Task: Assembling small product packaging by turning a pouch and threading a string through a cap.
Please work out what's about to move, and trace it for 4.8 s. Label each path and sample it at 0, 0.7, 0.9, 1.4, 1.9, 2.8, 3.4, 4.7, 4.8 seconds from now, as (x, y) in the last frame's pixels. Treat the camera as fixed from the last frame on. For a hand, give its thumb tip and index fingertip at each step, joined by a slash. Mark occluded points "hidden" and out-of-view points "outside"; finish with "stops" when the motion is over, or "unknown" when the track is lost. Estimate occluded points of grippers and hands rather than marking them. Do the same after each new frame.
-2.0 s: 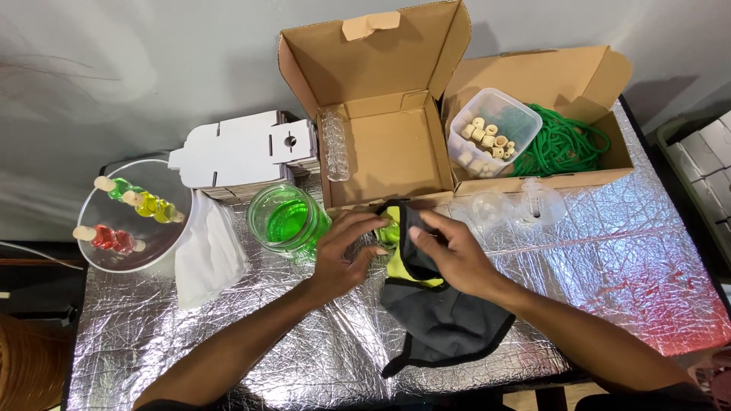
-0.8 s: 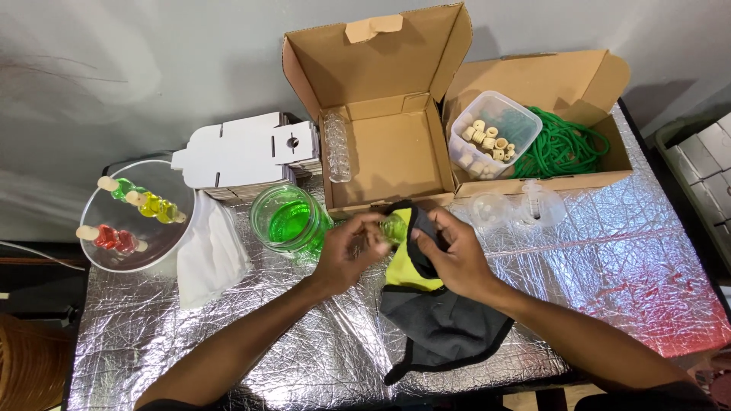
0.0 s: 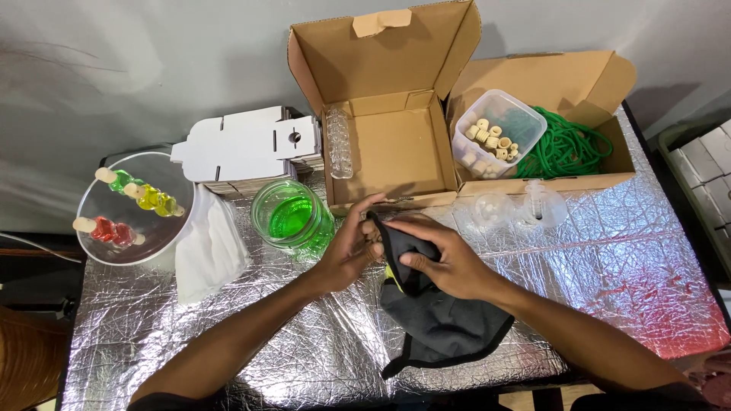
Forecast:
left hand: (386, 246)/(385, 194) (388, 248)/(391, 239) (392, 253)/(393, 249) (388, 251)/(387, 247) (391, 264)/(381, 200) (388, 254)/(375, 191) (391, 253)/(376, 190) (392, 252)/(389, 208) (390, 252)/(389, 208)
right hand: (399, 255)/(387, 222) (405, 252)/(401, 245) (407, 249)/(401, 250) (402, 248)/(407, 241) (394, 276)/(380, 249) (392, 267)/(401, 244) (419, 252)/(414, 250) (402, 253)/(402, 225) (408, 254)/(407, 230)

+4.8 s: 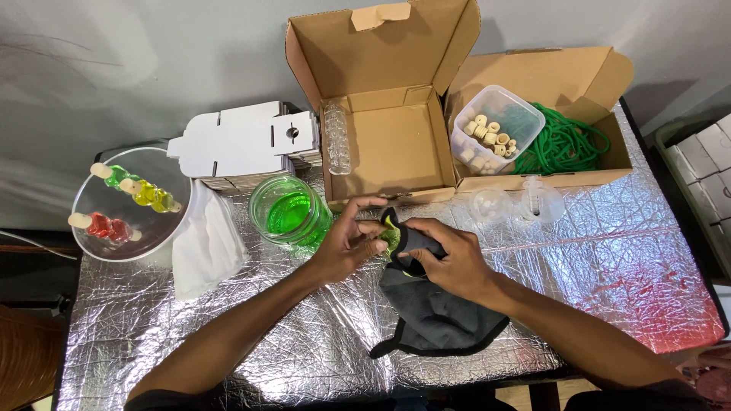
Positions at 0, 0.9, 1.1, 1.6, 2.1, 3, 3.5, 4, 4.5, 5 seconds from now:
dark grey and yellow cloth: (435, 295) (431, 287) (430, 287) (431, 297) (426, 296) (436, 301) (434, 301) (443, 310) stops
small glass bottle with green liquid: (386, 236) (387, 236) (388, 236) hidden hidden (397, 238) (389, 243) (392, 260) (393, 252) (393, 252)
left hand: (389, 247)/(388, 203) (388, 250)/(382, 204) (391, 246)/(385, 199) (387, 256)/(381, 195) (399, 256)/(385, 193) (390, 250)/(392, 214) (388, 244)/(394, 224) (389, 249)/(399, 243) (402, 265)/(401, 232) (397, 261)/(396, 232)
right hand: (407, 250)/(406, 226) (422, 231)/(409, 219) (426, 223)/(405, 212) (398, 257)/(381, 236) (395, 260)/(391, 232) (415, 240)/(415, 252) (404, 248)/(416, 259) (399, 262)/(395, 253) (409, 243)/(407, 258) (414, 242)/(425, 259)

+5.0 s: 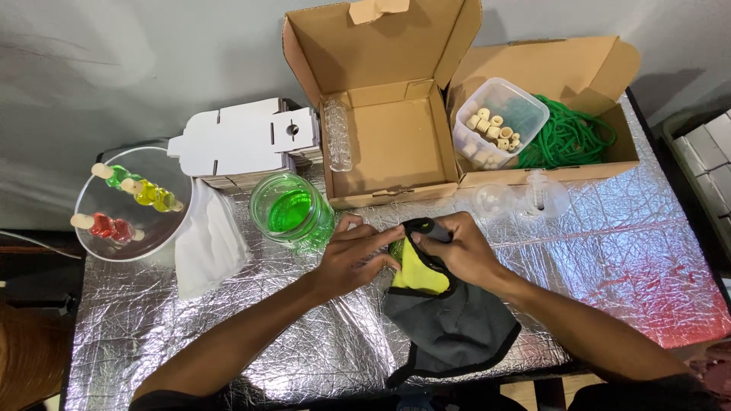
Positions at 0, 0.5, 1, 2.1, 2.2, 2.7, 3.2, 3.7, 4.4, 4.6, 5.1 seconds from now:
dark grey and yellow cloth: (445, 306) (446, 307) (452, 312) (448, 311) (448, 311) (443, 307) (441, 303) (439, 306) (431, 295) (431, 302) (432, 307)
small glass bottle with green liquid: (394, 250) (391, 249) (402, 268) (394, 256) (395, 254) (397, 247) (392, 252) (389, 249) (389, 234) (389, 243) (392, 248)
left hand: (398, 258)/(398, 230) (400, 255)/(395, 225) (393, 279)/(415, 279) (396, 254)/(401, 247) (395, 254)/(403, 243) (396, 256)/(397, 227) (391, 249)/(397, 231) (395, 254)/(396, 228) (398, 250)/(393, 212) (395, 255)/(393, 223) (395, 255)/(396, 236)
right hand: (416, 239)/(427, 257) (410, 230)/(408, 246) (415, 241)/(410, 248) (407, 252)/(418, 263) (410, 245)/(418, 264) (416, 228)/(422, 254) (401, 245)/(403, 254) (403, 235)/(412, 263) (405, 243)/(402, 235) (399, 251)/(397, 242) (400, 253)/(419, 265)

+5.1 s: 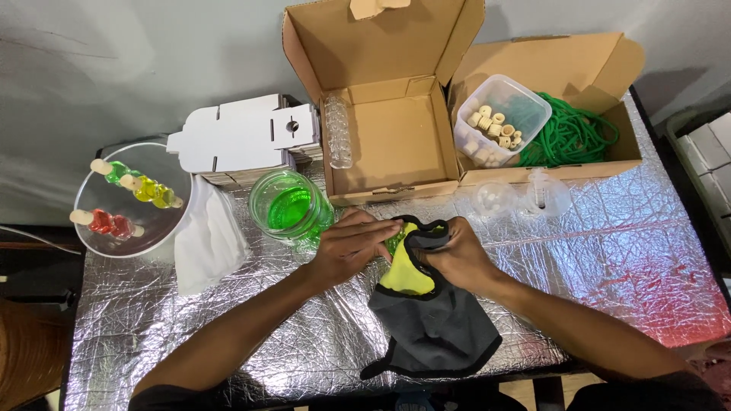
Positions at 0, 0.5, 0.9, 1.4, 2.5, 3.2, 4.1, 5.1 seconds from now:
left hand: (394, 252)/(396, 233) (394, 249)/(400, 232) (399, 251)/(409, 233) (389, 246)/(397, 235) (395, 254)/(404, 241) (384, 240)/(395, 226) (384, 242)/(375, 201) (388, 241)/(385, 201)
right hand: (400, 250)/(418, 261) (406, 237)/(418, 255) (405, 245)/(398, 237) (404, 222)/(407, 222) (392, 254)/(410, 248) (402, 241)/(417, 248) (418, 272)/(378, 222) (401, 265)/(394, 236)

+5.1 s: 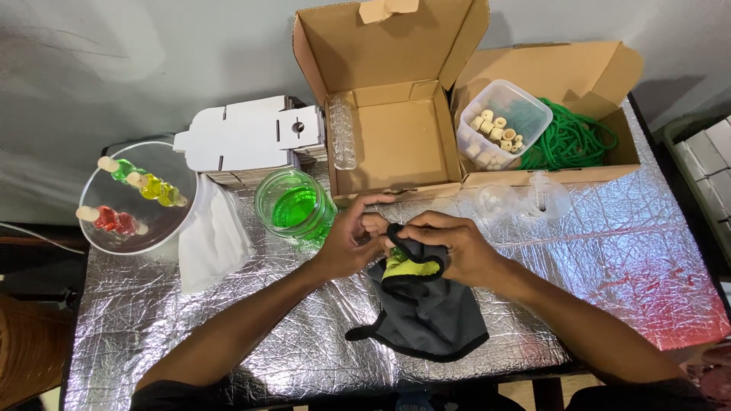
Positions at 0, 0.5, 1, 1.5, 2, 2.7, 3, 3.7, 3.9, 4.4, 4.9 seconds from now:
small glass bottle with green liquid: (392, 252) (390, 249) (390, 242) (390, 238) (391, 233) (393, 236) (386, 230) (390, 232) (390, 235) (390, 235) (391, 229)
left hand: (393, 240)/(390, 201) (389, 239)/(389, 207) (387, 238)/(388, 213) (382, 236)/(387, 222) (394, 244)/(398, 234) (402, 250)/(405, 241) (399, 242)/(402, 240) (397, 241)/(400, 246) (401, 242)/(404, 243) (404, 244)/(408, 239) (407, 249)/(396, 209)
right hand: (406, 263)/(400, 235) (406, 265)/(402, 235) (409, 254)/(405, 240) (411, 250)/(412, 235) (403, 255)/(405, 221) (410, 250)/(411, 227) (395, 255)/(395, 214) (403, 257)/(400, 215) (403, 259)/(400, 218) (411, 252)/(407, 222) (420, 232)/(422, 210)

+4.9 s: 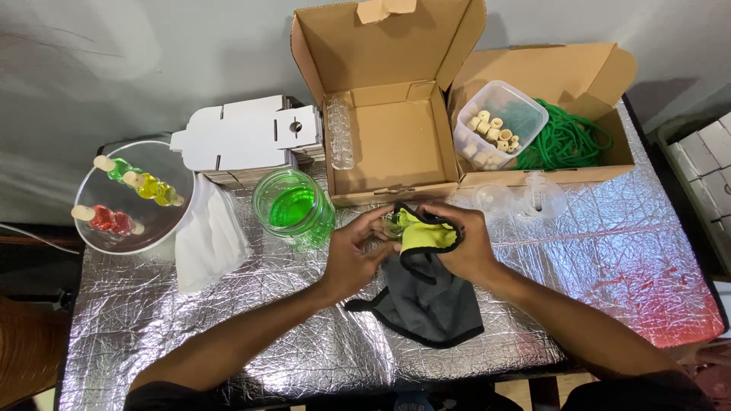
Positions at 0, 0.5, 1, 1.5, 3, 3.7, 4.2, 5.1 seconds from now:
left hand: (405, 248)/(394, 208) (401, 248)/(387, 225) (405, 248)/(388, 219) (405, 250)/(391, 222) (380, 227)/(394, 223) (382, 225)/(400, 223) (382, 229)/(400, 232) (378, 226)/(393, 227)
right hand: (417, 231)/(420, 209) (422, 226)/(417, 221) (422, 223)/(422, 220) (457, 199)/(437, 205) (406, 236)/(388, 213) (400, 245)/(403, 236) (401, 243)/(410, 228) (399, 240)/(393, 233)

